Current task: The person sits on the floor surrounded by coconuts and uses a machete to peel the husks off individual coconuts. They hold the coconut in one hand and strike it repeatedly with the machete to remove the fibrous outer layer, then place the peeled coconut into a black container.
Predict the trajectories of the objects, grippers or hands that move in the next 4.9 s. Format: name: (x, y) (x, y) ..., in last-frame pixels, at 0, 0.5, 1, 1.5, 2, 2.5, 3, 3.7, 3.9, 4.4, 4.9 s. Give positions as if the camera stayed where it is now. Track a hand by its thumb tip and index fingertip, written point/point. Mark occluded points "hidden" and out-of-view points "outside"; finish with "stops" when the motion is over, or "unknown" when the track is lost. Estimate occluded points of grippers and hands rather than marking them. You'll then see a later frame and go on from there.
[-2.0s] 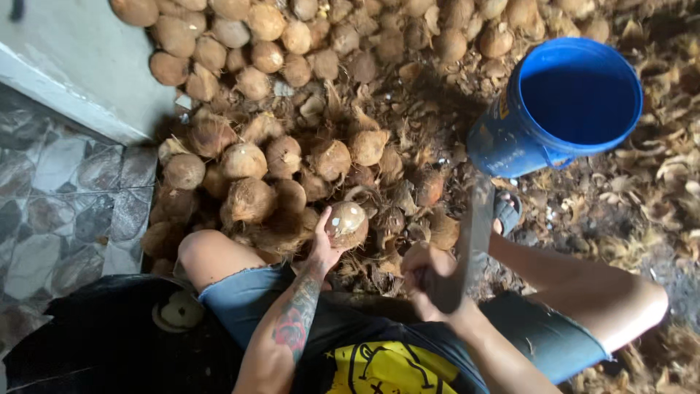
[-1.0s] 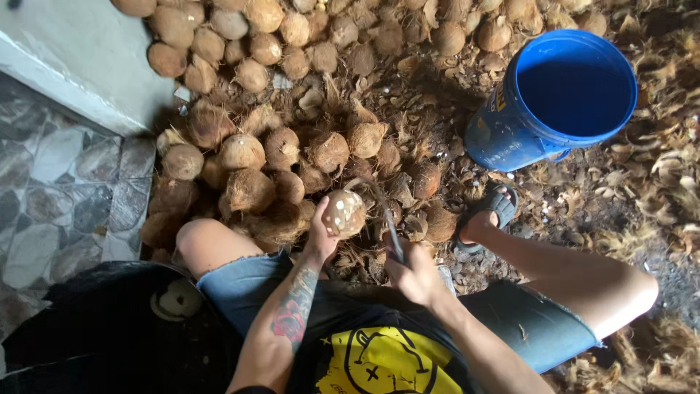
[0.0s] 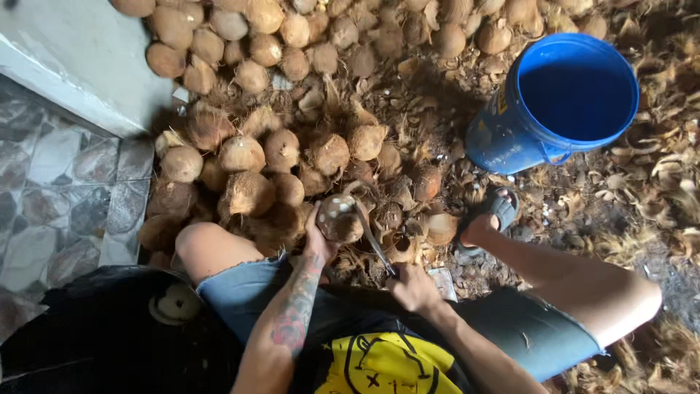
machete: (375, 243) (421, 226) (414, 225) (391, 246) (375, 234) (462, 201) (379, 240) (404, 240) (421, 211) (398, 214) (379, 240)
left hand: (324, 197)/(336, 201) (321, 200)/(341, 200) (311, 192)/(330, 196) (332, 205)/(345, 206) (329, 200)/(336, 206) (334, 204)/(350, 209) (326, 204)/(341, 204) (315, 193)/(336, 194) (323, 197)/(338, 201) (313, 199)/(330, 191) (319, 195)/(334, 198)
right hand: (387, 285)/(391, 288) (393, 329)/(407, 328) (405, 265)/(411, 276) (396, 289)/(404, 293) (387, 289)/(395, 290) (421, 269)/(416, 276) (391, 282)/(392, 285) (395, 272)/(403, 280) (405, 256)/(405, 267) (395, 261)/(405, 259) (385, 280)/(388, 266)

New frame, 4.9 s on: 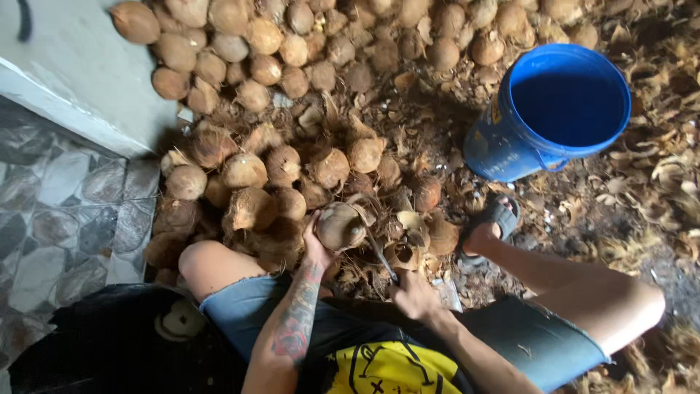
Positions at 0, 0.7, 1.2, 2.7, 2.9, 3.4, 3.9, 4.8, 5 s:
machete: (378, 252) (379, 256) (385, 241) (409, 238) (435, 223) (392, 245) (392, 245) (390, 187) (384, 183)
peeled coconut with white spots: (340, 227) (341, 215) (341, 219) (350, 232) (350, 240) (349, 238) (345, 230) (344, 242) (340, 232)
left hand: (318, 209)/(334, 211) (316, 202)/(331, 197) (320, 207)/(343, 208) (325, 211)/(345, 212) (336, 219)/(350, 225) (339, 213)/(349, 222) (329, 212)/(341, 217) (332, 220)/(339, 227) (325, 215)/(334, 219)
right hand: (385, 292)/(389, 277) (370, 290)/(368, 294) (398, 284)/(397, 279) (402, 277)/(408, 286) (407, 281)/(407, 283) (401, 290)/(402, 280) (398, 293)/(397, 276) (386, 225)/(399, 214) (370, 213)/(377, 213)

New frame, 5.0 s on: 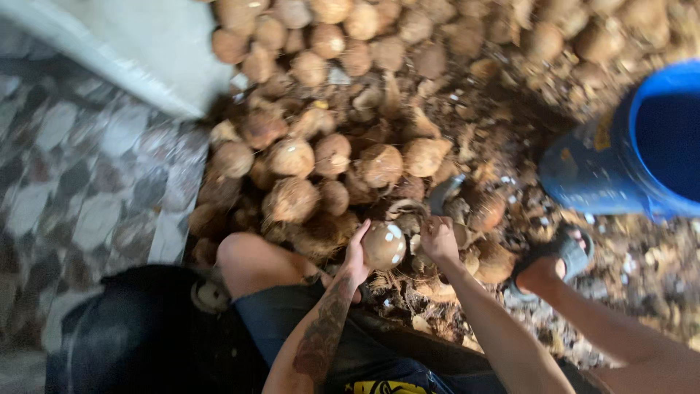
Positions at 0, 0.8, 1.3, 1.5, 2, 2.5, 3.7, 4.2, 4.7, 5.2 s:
peeled coconut with white spots: (383, 245) (192, 322) (256, 335) (252, 330) (245, 331) hidden hidden hidden hidden hidden
rough brown coconut: (291, 200) hidden hidden hidden hidden hidden (291, 208) (353, 198) (482, 147) (473, 159)
hairy golden coconut: (319, 233) hidden hidden hidden hidden hidden (316, 238) (475, 175) (514, 174) (512, 181)
left hand: (370, 226)/(378, 229) (161, 314)/(188, 306) (241, 318)/(250, 324) (238, 314)/(254, 312) (220, 330)/(232, 337) (167, 189)/(167, 185) (310, 200)/(274, 196) (374, 205)/(349, 180) (500, 167)/(487, 123) (467, 166)/(465, 154)
right hand: (419, 228)/(426, 227) (183, 304)/(194, 290) (237, 302)/(244, 297) (241, 305)/(249, 299) (224, 305)/(232, 302) (293, 184)/(280, 165) (305, 258)/(323, 220) (451, 198)/(490, 175) (489, 185)/(539, 171) (495, 200)/(528, 181)

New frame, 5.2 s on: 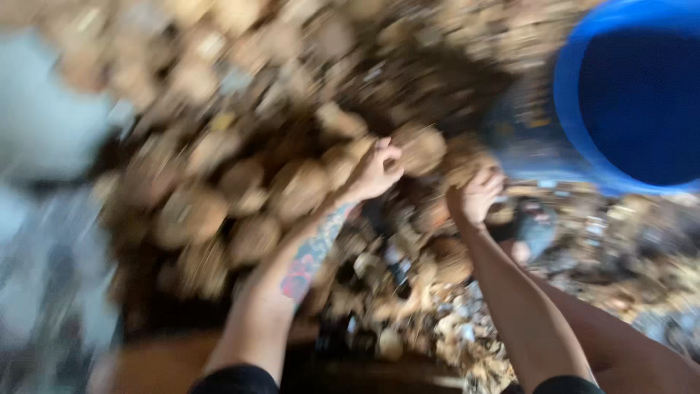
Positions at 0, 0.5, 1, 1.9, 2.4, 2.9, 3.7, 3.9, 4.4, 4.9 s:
machete: (380, 221) (380, 221) (380, 221) (380, 221) (380, 221) (380, 221) (380, 221) (380, 221) (380, 221) (389, 238)
large round brown coconut: hidden (255, 295) (250, 279) (347, 228) (362, 241) (353, 238) (353, 238) (353, 238) (357, 233) (340, 243)
small dark brown coconut: hidden hidden (305, 281) (426, 189) (420, 207) (411, 199) stops
left hand: (409, 169)/(404, 153) (243, 290)/(231, 284) (274, 283)/(246, 275) (372, 236)/(343, 195) (379, 256)/(340, 219) (365, 344)/(354, 338) (346, 343)/(347, 344) (355, 273)/(346, 260) (387, 246)/(344, 205) (365, 233)/(327, 215)
right hand: (453, 190)/(486, 164) (310, 290)/(301, 279) (291, 297)/(284, 286) (404, 213)/(448, 167) (432, 232)/(440, 198) outside (443, 292)/(446, 272) (421, 263)/(425, 240) (392, 261)/(405, 237) (396, 266)/(408, 255)

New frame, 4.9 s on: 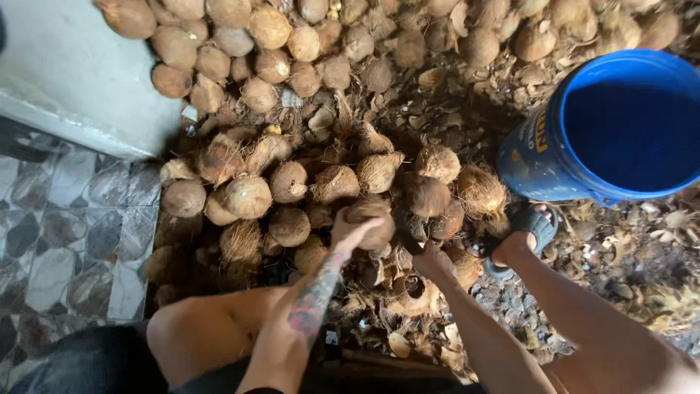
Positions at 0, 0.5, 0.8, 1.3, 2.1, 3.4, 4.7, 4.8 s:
machete: (407, 232) (432, 285) (416, 274) (415, 282) (383, 350) (506, 376) (447, 331) (380, 313)
large round brown coconut: (370, 223) (338, 279) (343, 295) (342, 281) (335, 270) (339, 288) (340, 280) (338, 280)
left hand: (388, 223)/(354, 211) (317, 249)/(336, 248) (326, 261)/(336, 255) (316, 264)/(338, 256) (337, 274)/(324, 243) (315, 267)/(349, 262) (316, 257)/(338, 254) (314, 257)/(336, 251)
right hand: (408, 266)/(418, 259) (406, 323)/(411, 318) (398, 327)/(403, 335) (391, 345)/(393, 354) outside outside (388, 371)/(388, 360) (383, 362)/(383, 341)

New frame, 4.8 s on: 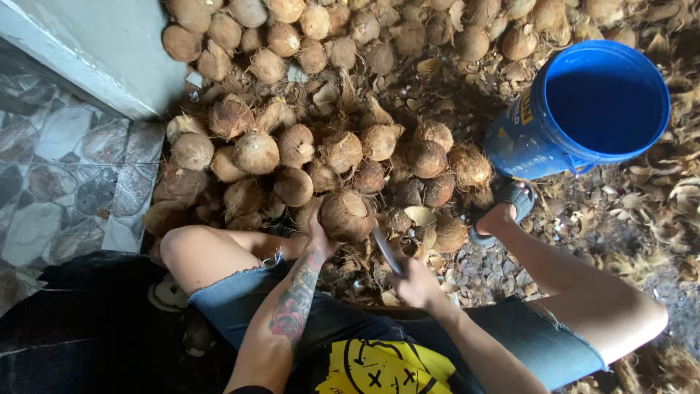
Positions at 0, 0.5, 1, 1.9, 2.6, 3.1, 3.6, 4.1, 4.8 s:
machete: (384, 245) (479, 264) (464, 210) (398, 215) (404, 256) (461, 310) (450, 228) (425, 228) (502, 246)
right hand: (385, 288)/(385, 271) (401, 280)/(401, 275) (411, 269)/(413, 279) (382, 262)/(388, 277) (395, 285)/(395, 291) (409, 287)/(414, 289) (416, 282)/(421, 286) (414, 272)/(416, 280) (420, 273)/(419, 279)

